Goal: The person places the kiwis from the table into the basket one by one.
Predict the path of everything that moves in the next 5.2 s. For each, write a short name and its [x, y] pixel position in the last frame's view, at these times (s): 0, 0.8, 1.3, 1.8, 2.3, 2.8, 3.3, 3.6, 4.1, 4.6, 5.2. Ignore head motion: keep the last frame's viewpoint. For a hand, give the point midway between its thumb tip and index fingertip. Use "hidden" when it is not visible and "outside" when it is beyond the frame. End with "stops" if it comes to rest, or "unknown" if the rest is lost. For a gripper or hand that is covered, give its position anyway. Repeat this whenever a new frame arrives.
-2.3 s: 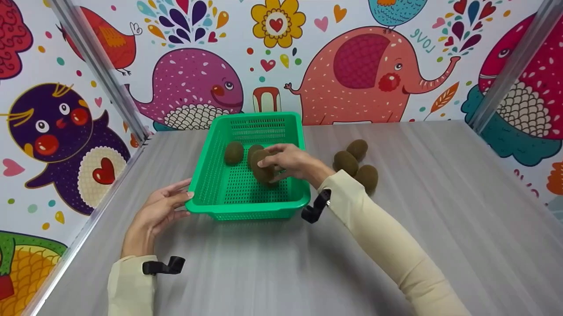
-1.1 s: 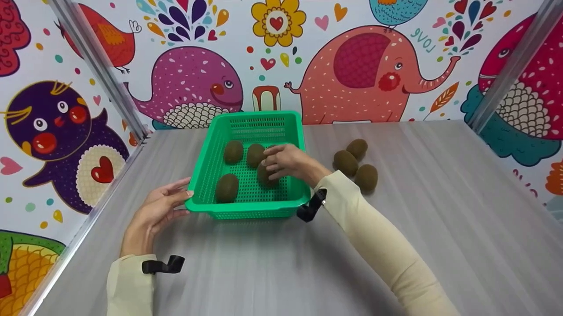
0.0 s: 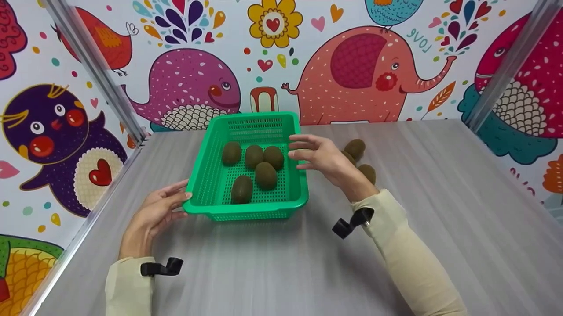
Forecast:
brown kiwi: [367, 175] [367, 175] [367, 175] [367, 175] [367, 175] [364, 178] [363, 178] [362, 177] [365, 173] [365, 167] [358, 161]
right hand: [289, 149] [333, 149] [353, 151] [368, 153] [374, 158] [370, 167] [366, 172] [365, 175] [369, 173] [367, 165] [360, 157]

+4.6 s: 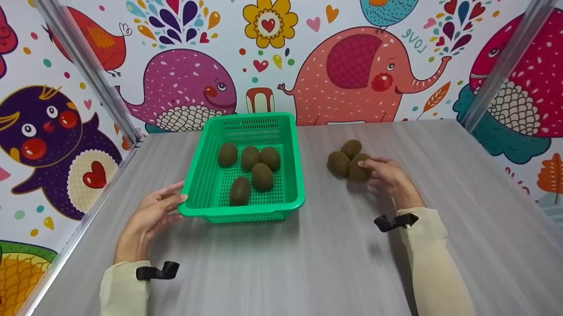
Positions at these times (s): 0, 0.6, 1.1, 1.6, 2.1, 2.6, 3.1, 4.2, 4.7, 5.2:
brown kiwi: [361, 168] [353, 163] [339, 152] [326, 146] [306, 142] [285, 149] [274, 162] [269, 181] [277, 191] [277, 191]
right hand: [364, 165] [356, 158] [341, 145] [326, 140] [303, 136] [282, 143] [272, 156] [263, 178] [267, 171] [280, 162]

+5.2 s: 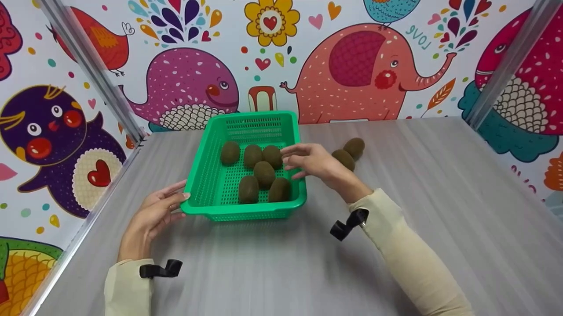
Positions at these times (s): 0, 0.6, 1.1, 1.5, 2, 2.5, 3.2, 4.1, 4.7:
brown kiwi: [343, 160] [343, 160] [343, 160] [343, 160] [343, 160] [343, 160] [342, 161] [340, 157] [338, 150]
right hand: [282, 161] [304, 148] [329, 138] [346, 134] [352, 142] [350, 150] [344, 161] [344, 159] [342, 153]

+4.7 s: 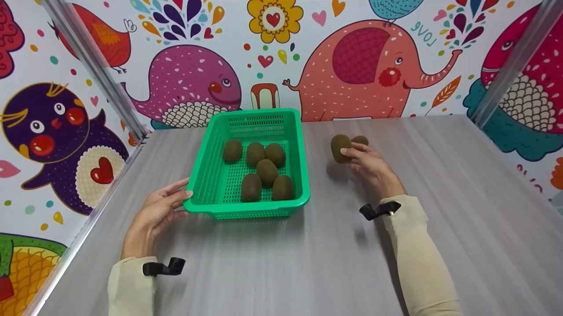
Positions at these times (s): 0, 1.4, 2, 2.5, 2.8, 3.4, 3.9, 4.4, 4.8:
brown kiwi: [341, 148] [318, 145] [299, 144] [275, 147] [257, 155] [242, 172] [228, 192] stops
right hand: [345, 151] [320, 144] [298, 142] [273, 145] [255, 152] [239, 169] [234, 176] [241, 164] [259, 149]

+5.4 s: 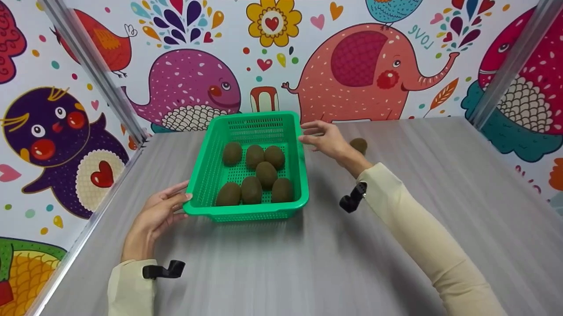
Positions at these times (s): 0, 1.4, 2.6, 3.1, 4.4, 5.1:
brown kiwi: [357, 147] [357, 147] [356, 149] [357, 142] [329, 127] [311, 126]
right hand: [300, 136] [360, 141] [361, 147] [361, 140] [331, 125] [312, 124]

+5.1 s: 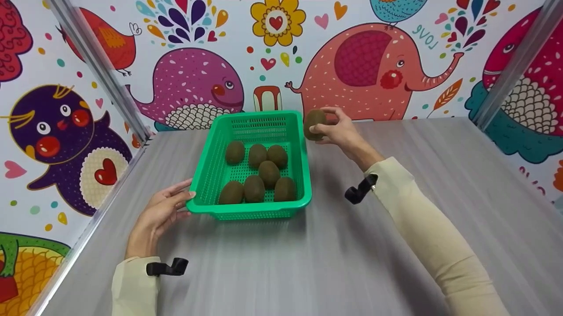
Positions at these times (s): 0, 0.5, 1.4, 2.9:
brown kiwi: [315, 125] [297, 128] [268, 138] hidden
right hand: [315, 124] [297, 126] [266, 136] unknown

